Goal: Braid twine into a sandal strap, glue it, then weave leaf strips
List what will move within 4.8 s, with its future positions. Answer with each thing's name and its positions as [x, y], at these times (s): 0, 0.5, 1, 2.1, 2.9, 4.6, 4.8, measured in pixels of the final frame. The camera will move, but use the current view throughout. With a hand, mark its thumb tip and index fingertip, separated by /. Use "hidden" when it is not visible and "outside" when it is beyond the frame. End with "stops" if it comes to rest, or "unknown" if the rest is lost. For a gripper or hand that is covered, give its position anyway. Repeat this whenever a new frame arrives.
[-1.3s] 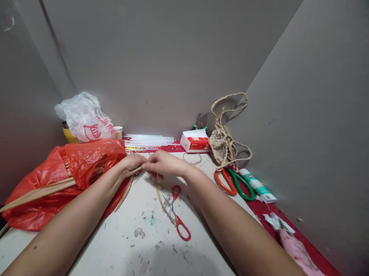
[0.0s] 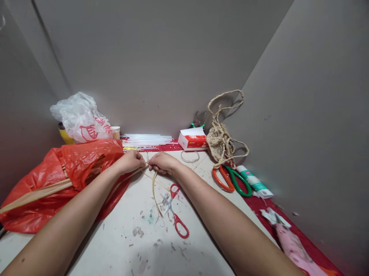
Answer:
bunch of tan leaf strips: [149, 169] [155, 174] [157, 170] [151, 168] [146, 167] [154, 177] [157, 181]
left hand: [145, 166]/[145, 167] [156, 179]/[153, 174] [160, 162]/[158, 166] [151, 164]/[147, 167] [149, 163]/[145, 166] [157, 177]/[155, 179] [159, 180]/[160, 183]
right hand: [149, 164]/[150, 167] [150, 163]/[156, 165] [147, 158]/[147, 162] [155, 168]/[157, 169] [144, 164]/[149, 172] [148, 166]/[154, 168] [148, 168]/[155, 169]

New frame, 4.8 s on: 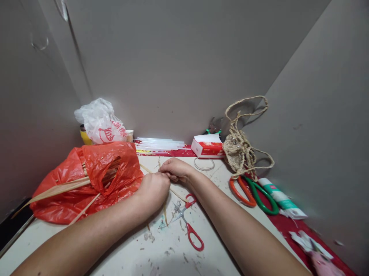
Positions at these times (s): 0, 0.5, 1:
bunch of tan leaf strips: [170, 186] [170, 181] [165, 176]
left hand: [171, 185]/[172, 188] [170, 177]/[168, 181] [163, 170]/[160, 174]

